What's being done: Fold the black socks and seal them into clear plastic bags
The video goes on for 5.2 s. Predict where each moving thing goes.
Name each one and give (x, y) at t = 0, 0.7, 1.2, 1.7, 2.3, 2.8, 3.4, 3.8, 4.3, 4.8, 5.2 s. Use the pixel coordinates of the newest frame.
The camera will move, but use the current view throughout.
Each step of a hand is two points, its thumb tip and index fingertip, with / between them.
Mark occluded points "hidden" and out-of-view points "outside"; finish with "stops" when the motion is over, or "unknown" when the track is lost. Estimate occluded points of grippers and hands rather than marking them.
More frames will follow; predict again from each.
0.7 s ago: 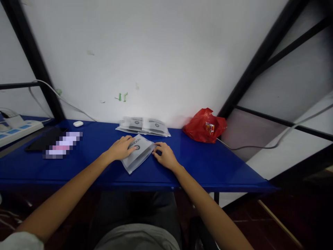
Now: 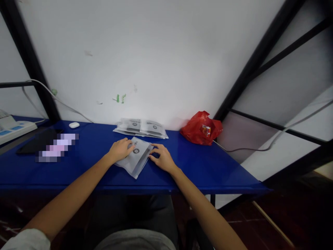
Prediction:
frosted plastic zip bag with logo: (135, 156) (137, 160) (141, 165) (122, 156) (99, 148) stops
black socks: (140, 160) (143, 157) (148, 156) (149, 153) (150, 149) (149, 149) (151, 150) (149, 148) (142, 157) (141, 157) (145, 152)
left hand: (134, 146)/(133, 145) (133, 144)/(128, 150) (127, 146)/(127, 148) (110, 140)/(111, 143) (119, 153)/(120, 149) (133, 147)/(131, 142) (147, 150)/(147, 143) (157, 156)/(156, 154) (126, 146)/(125, 143) (127, 148)/(130, 148) (122, 148)/(122, 141)
right hand: (150, 156)/(149, 155) (150, 153)/(149, 146) (147, 159)/(144, 151) unknown

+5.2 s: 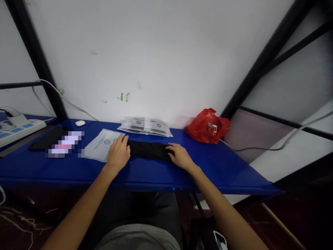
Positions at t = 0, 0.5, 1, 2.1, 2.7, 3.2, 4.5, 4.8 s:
black socks: (149, 150) (149, 150) (153, 140) (146, 149) (147, 157) (149, 152) stops
left hand: (127, 145)/(126, 139) (132, 147)/(131, 144) (132, 135)/(133, 135) (132, 154)/(128, 152) (133, 145)/(132, 147) (140, 148)/(135, 140) (132, 174)/(132, 164) (121, 167)/(128, 167)
right hand: (170, 153)/(165, 148) (165, 147)/(164, 144) (174, 142)/(173, 141) (157, 149)/(159, 149) (164, 148)/(165, 150) (162, 146)/(165, 141) (160, 174)/(160, 166) (168, 170)/(163, 167)

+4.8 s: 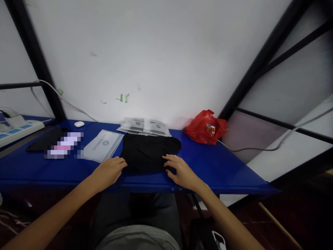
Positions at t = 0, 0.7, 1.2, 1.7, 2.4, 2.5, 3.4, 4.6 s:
black socks: (147, 153) (146, 151) (146, 150) (147, 155) (146, 154) (145, 154) (154, 159) (150, 153)
left hand: (121, 168)/(128, 168) (126, 147)/(126, 146) (130, 154)/(131, 150) (121, 162)/(126, 162) (131, 148)/(132, 141) (134, 153)/(133, 145) (137, 167)/(130, 167) (141, 152)/(142, 145)
right hand: (168, 171)/(163, 168) (165, 148)/(164, 151) (161, 155)/(160, 148) (168, 164)/(163, 162) (156, 151)/(155, 144) (151, 157)/(151, 148) (172, 149)/(174, 142) (171, 148)/(171, 143)

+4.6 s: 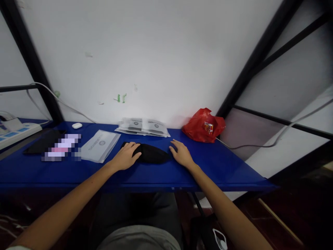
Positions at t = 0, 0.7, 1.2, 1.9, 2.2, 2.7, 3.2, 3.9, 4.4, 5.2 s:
frosted plastic zip bag with logo: (99, 146) (99, 146) (99, 146) (99, 146) (99, 146) (99, 146) (99, 146) (99, 146) (93, 144) (138, 150)
black socks: (148, 153) (139, 151) (139, 150) (146, 148) (145, 148) (146, 147) (142, 150) (142, 150) (133, 150) (169, 150)
left hand: (139, 152)/(140, 145) (128, 150)/(123, 154) (124, 142)/(124, 139) (153, 152)/(154, 145) (145, 156)/(146, 147) (146, 152)/(147, 148) (139, 151)/(138, 143) (138, 152)/(136, 143) (114, 146)/(113, 146) (135, 158)/(140, 158)
right hand: (170, 148)/(169, 142) (142, 157)/(139, 153) (160, 147)/(156, 143) (166, 153)/(165, 148) (159, 156)/(154, 150) (158, 158)/(151, 153) (147, 154)/(143, 145) (148, 152)/(145, 144) (134, 149)/(130, 145) (167, 148)/(166, 145)

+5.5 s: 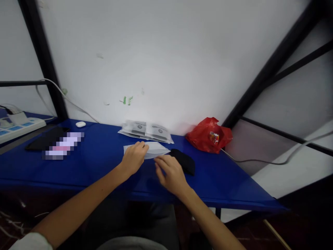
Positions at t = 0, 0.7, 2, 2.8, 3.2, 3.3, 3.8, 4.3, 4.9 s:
frosted plastic zip bag with logo: (148, 149) (142, 149) (139, 150) (139, 151) (140, 150) (140, 149) (139, 147) (143, 146) (147, 154)
black socks: (183, 160) (183, 160) (173, 160) (171, 158) (171, 157) (171, 156) (158, 159) (148, 163) (147, 159)
left hand: (141, 152)/(145, 153) (134, 157)/(134, 159) (130, 156)/(131, 156) (131, 155)/(131, 155) (131, 154)/(132, 156) (129, 154)/(132, 154) (129, 150)/(131, 152) (141, 153)/(142, 155) (140, 160)/(143, 159)
right hand: (158, 163)/(153, 160) (143, 161)/(144, 152) (177, 170)/(173, 156) (181, 167)/(170, 155) (179, 164)/(170, 157) (179, 164)/(170, 157) (167, 166)/(156, 152) (158, 170)/(146, 154) (144, 162)/(141, 153)

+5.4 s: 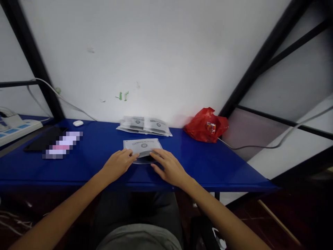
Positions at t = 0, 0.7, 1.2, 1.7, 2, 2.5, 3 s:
left hand: (134, 159)/(139, 156) (125, 159)/(129, 161) (127, 154)/(129, 154) (129, 155)/(134, 156) (132, 159)/(137, 161) (123, 155)/(126, 155) (127, 156)/(131, 159)
right hand: (153, 166)/(148, 156) (149, 165)/(147, 158) (142, 156)/(140, 159) (137, 157)/(133, 154) (139, 159)/(135, 161) (152, 158)/(149, 159) (153, 160)/(150, 161)

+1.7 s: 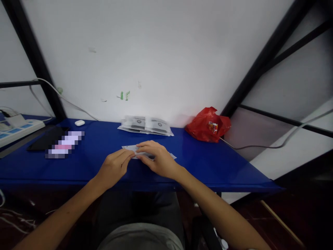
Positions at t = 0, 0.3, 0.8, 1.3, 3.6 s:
black socks: hidden hidden (147, 153) (147, 153) (146, 146)
left hand: (131, 155)/(136, 156) (134, 158)/(139, 161) (125, 155)/(127, 155) (129, 156)/(133, 159) unknown
right hand: (139, 156)/(135, 153) (141, 159)/(137, 160) (154, 158)/(150, 159) (154, 159)/(152, 160) (172, 157)/(171, 151)

